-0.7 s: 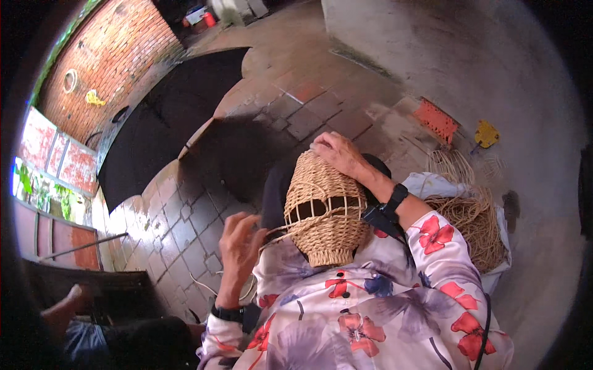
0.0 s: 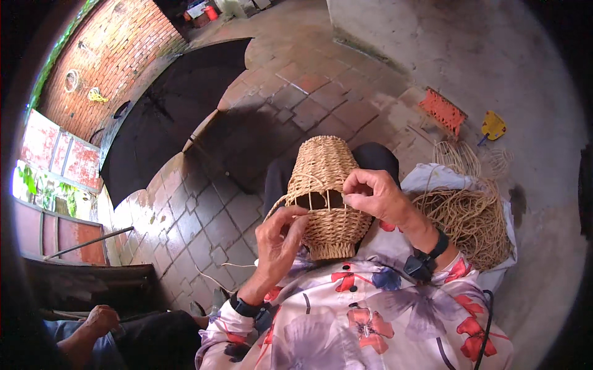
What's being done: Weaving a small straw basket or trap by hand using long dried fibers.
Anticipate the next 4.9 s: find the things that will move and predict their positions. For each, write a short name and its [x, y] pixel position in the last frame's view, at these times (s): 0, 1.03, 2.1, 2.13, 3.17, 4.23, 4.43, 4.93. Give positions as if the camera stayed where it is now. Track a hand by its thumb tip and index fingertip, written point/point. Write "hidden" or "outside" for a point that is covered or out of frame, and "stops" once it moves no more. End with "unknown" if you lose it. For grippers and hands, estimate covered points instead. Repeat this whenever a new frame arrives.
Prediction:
long twisted straw strand: [278, 203] [267, 197] [284, 205] [285, 206] [285, 209] [285, 206] [283, 209] [267, 199]
left hand: [307, 222]/[306, 216] [294, 208]/[301, 211] [276, 201]/[283, 200] [276, 200]/[283, 200] [277, 205]/[283, 206] [266, 207]/[271, 203] [273, 210]/[275, 209] [315, 192]/[310, 188]
right hand: [345, 198]/[347, 197] [343, 211]/[345, 204] [335, 214]/[335, 212] [335, 215]/[335, 213] [337, 208]/[326, 173] [352, 210]/[341, 200] [339, 226]/[321, 208] [332, 230]/[326, 209]

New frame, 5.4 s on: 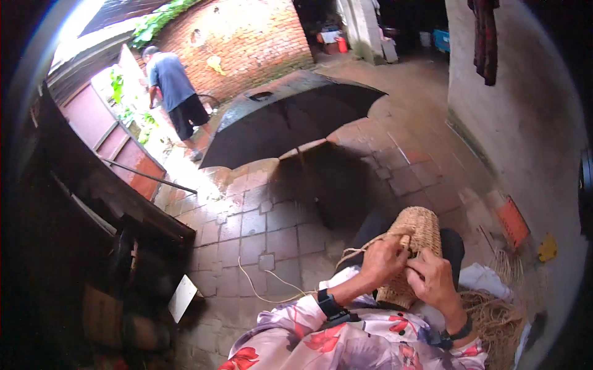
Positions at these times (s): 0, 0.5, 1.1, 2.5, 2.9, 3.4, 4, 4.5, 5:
long twisted straw strand: [372, 242] [381, 237] [376, 242] [371, 244] [460, 253] [432, 257] stops
long twisted straw strand: hidden hidden hidden hidden [292, 273] [279, 272] [347, 250] [302, 261] [283, 270]
left hand: [403, 251]/[405, 235] [392, 252]/[393, 240] [387, 249]/[386, 248] [379, 250]/[380, 238] [372, 248]/[374, 242] [380, 249]/[386, 243] [367, 232]/[366, 234] [376, 241]/[375, 241] [378, 246]/[376, 240]
right hand: [411, 271]/[411, 265] [415, 257]/[417, 257] [420, 257]/[422, 258] [408, 260]/[412, 252] [491, 270]/[487, 283] [434, 262]/[439, 259] stops

